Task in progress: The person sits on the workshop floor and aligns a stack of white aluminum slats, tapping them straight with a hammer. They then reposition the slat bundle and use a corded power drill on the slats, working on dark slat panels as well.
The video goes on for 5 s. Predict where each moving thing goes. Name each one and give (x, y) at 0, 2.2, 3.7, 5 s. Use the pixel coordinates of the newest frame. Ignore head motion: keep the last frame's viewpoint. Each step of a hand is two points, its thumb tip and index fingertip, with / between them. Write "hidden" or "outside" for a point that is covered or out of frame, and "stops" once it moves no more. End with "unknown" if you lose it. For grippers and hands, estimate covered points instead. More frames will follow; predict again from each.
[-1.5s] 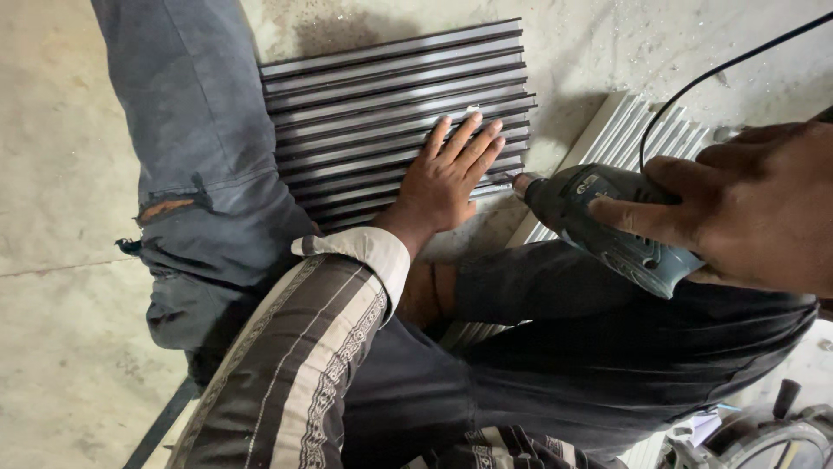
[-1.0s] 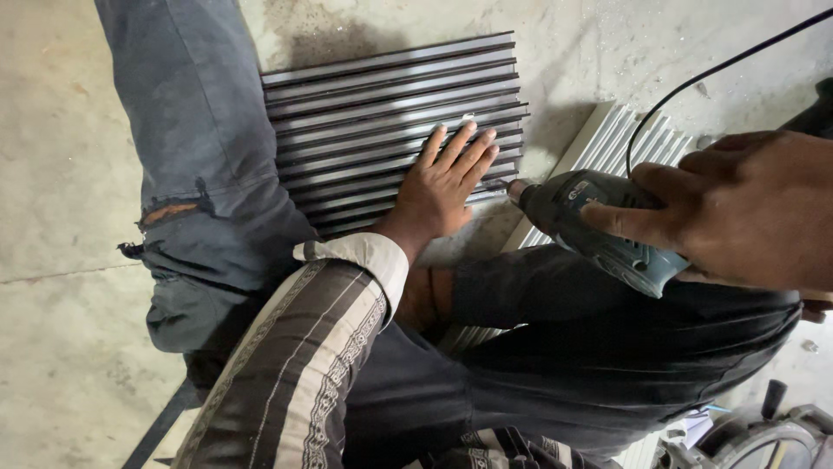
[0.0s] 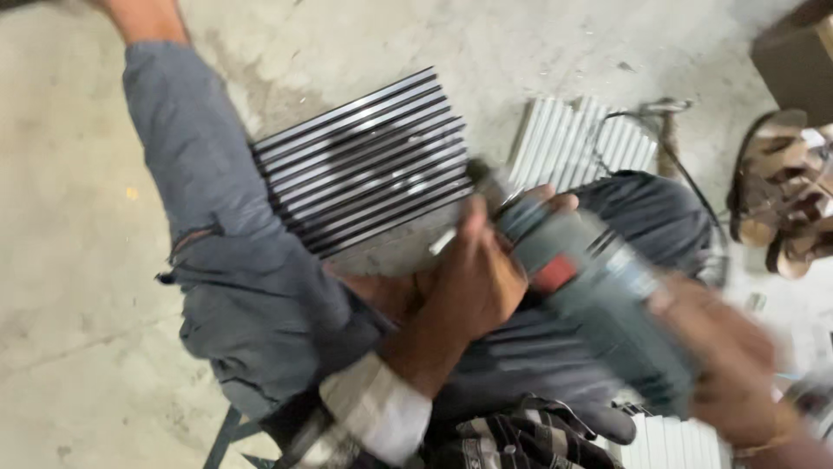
teal corded power drill: (586, 289) (395, 44) (426, 312) (451, 234)
left hand: (488, 209)/(538, 220) outside (432, 291)/(411, 288) (444, 235)/(412, 227)

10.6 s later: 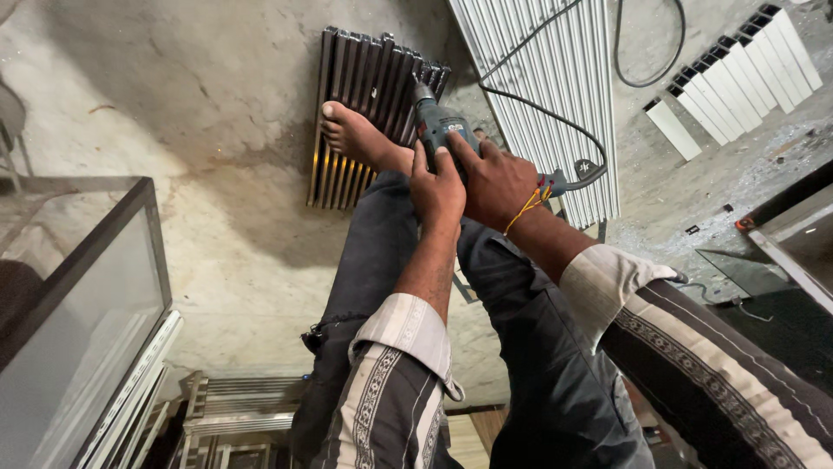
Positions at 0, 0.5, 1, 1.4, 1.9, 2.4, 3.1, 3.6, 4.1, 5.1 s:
left hand: (442, 146)/(419, 139) (443, 150)/(418, 144) (441, 148)/(418, 143) (433, 145)/(414, 140) (426, 138)/(414, 130) (431, 154)/(413, 146) (431, 142)/(410, 137) stops
right hand: (449, 183)/(452, 131) (449, 189)/(454, 132) (447, 186)/(453, 130) (441, 185)/(440, 133) (439, 174)/(438, 122) (443, 186)/(443, 135) (440, 181)/(440, 127) stops

